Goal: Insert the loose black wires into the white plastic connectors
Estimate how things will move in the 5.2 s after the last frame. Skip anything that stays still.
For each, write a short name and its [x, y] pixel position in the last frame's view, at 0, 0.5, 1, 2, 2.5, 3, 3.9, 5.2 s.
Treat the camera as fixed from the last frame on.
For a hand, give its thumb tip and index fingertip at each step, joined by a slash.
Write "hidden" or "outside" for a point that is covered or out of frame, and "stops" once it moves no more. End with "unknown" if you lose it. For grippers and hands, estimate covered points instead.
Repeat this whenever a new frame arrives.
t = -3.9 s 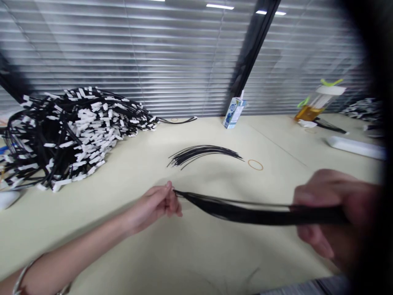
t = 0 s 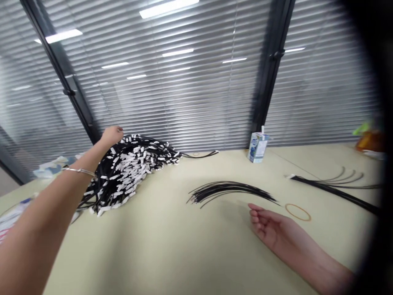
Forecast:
black wire harness with white connectors: hidden [154, 122] [228, 202] [177, 250] [172, 261] [167, 270] [170, 294] [171, 294]
single thin black wire: hidden hidden hidden hidden hidden hidden [209, 220] [232, 229]
right hand: [256, 216]/[251, 206] [254, 214]/[250, 207] [230, 244]/[216, 222] [179, 227]/[185, 231] [190, 217]/[189, 223] [275, 206]/[277, 211] [208, 272]/[211, 279] [214, 274]/[216, 276]

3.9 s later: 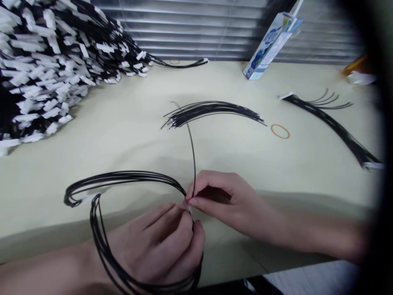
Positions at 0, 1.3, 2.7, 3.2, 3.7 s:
black wire harness with white connectors: [141, 225] [141, 229] [149, 204] [147, 199] [146, 198]
single thin black wire: [192, 146] [222, 152] [234, 172] [220, 164] [226, 165]
left hand: [186, 251]/[200, 229] [186, 250]/[202, 225] [185, 207]/[194, 212] [186, 209]/[196, 215] [184, 212]/[196, 214]
right hand: [189, 201]/[192, 205] [195, 198]/[196, 199] [202, 195]/[200, 201] [267, 117]/[264, 119] [273, 110]/[267, 110]

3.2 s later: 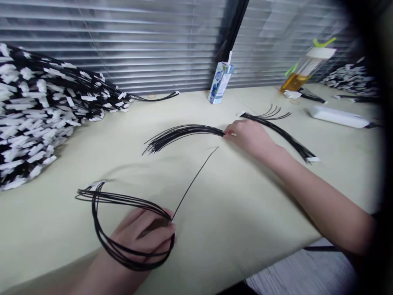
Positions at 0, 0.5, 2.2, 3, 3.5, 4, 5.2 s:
single thin black wire: [193, 180] [198, 181] [194, 166] [187, 168] [187, 169] [187, 170] [191, 170]
single thin black wire: hidden [212, 124] [219, 201] [190, 175] [190, 175] [191, 176] [194, 174]
left hand: [168, 229]/[176, 232] [167, 231]/[176, 231] [171, 232]/[175, 235] [169, 231]/[176, 230] [168, 230]/[176, 229] [169, 231]/[176, 229] [168, 238]/[176, 234]
right hand: [229, 134]/[228, 135] [230, 129]/[227, 129] [178, 222]/[174, 227] [232, 131]/[232, 133] [234, 134]/[229, 136] [231, 131]/[228, 132] [179, 222]/[182, 228]

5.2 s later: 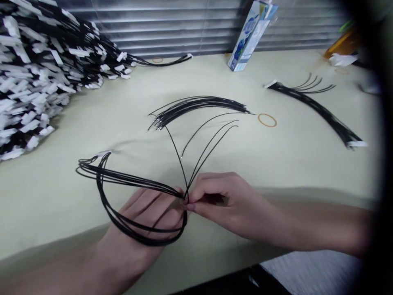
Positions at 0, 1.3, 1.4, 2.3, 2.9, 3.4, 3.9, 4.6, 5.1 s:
black wire harness with white connectors: [136, 199] [138, 200] [138, 200] [139, 201] hidden hidden [143, 196] [141, 201] [140, 211]
single thin black wire: [208, 147] [204, 146] [204, 146] [204, 150] hidden hidden [210, 154] [212, 153] [213, 158]
single thin black wire: [211, 153] [206, 154] [206, 154] [208, 158] hidden hidden [214, 159] [218, 161] [218, 165]
single thin black wire: [210, 120] [210, 120] [210, 120] [210, 120] [210, 120] [210, 120] [210, 120] [210, 120] [246, 140]
single thin black wire: [177, 152] [261, 186] [253, 170] [254, 193] [249, 191] [250, 193] [224, 158] [229, 175] [231, 179]
left hand: [179, 221]/[188, 216] [176, 213]/[186, 220] stops
right hand: [192, 205]/[194, 211] [192, 205]/[190, 212] [191, 206]/[191, 213] [198, 208]/[189, 217] [196, 209]/[187, 217] [193, 214]/[192, 217] [291, 102]/[280, 111] [261, 110]/[250, 107] [290, 87]/[278, 93]

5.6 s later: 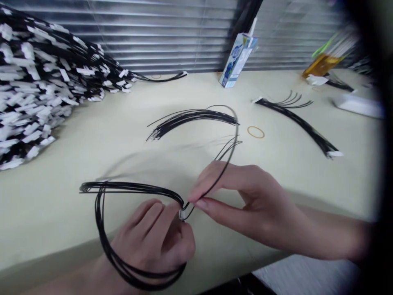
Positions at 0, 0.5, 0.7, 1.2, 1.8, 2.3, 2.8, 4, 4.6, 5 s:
single thin black wire: [221, 152] [206, 160] [209, 162] [209, 165] [202, 162] [204, 164] stops
single thin black wire: [226, 152] [217, 159] [213, 160] [213, 167] [208, 167] stops
single thin black wire: [236, 139] [235, 183] [228, 181] [244, 213] [236, 207] [238, 204] [239, 205] [210, 173] stops
single thin black wire: [225, 207] [226, 235] [229, 235] [224, 239] [218, 238] [218, 239] [218, 239] [253, 221] [253, 222] [243, 223]
single thin black wire: hidden hidden hidden hidden hidden hidden hidden hidden [199, 124] [285, 151]
right hand: [196, 202]/[190, 204] [193, 215]/[185, 219] [190, 212]/[181, 213] [192, 220]/[183, 218] [190, 217]/[184, 217] [192, 216]/[183, 215] [193, 215]/[184, 216] [238, 122]/[235, 127] [239, 129]/[235, 131] [222, 187]/[226, 185]

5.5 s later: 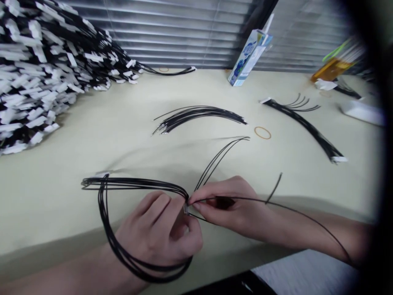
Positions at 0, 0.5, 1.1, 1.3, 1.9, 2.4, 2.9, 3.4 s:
single thin black wire: [220, 162] [221, 164] [223, 167] [221, 169] [218, 172] [223, 170] stops
single thin black wire: [271, 193] [268, 195] [265, 194] [264, 194] [252, 218] [256, 217] stops
single thin black wire: [286, 207] [279, 206] [275, 222] [269, 231] [247, 143] [247, 203] [243, 194] [243, 194]
right hand: [196, 208]/[190, 209] [197, 208]/[192, 211] [199, 211]/[192, 214] [198, 216]/[189, 215] [264, 124]/[255, 136] [244, 120]/[238, 124] stops

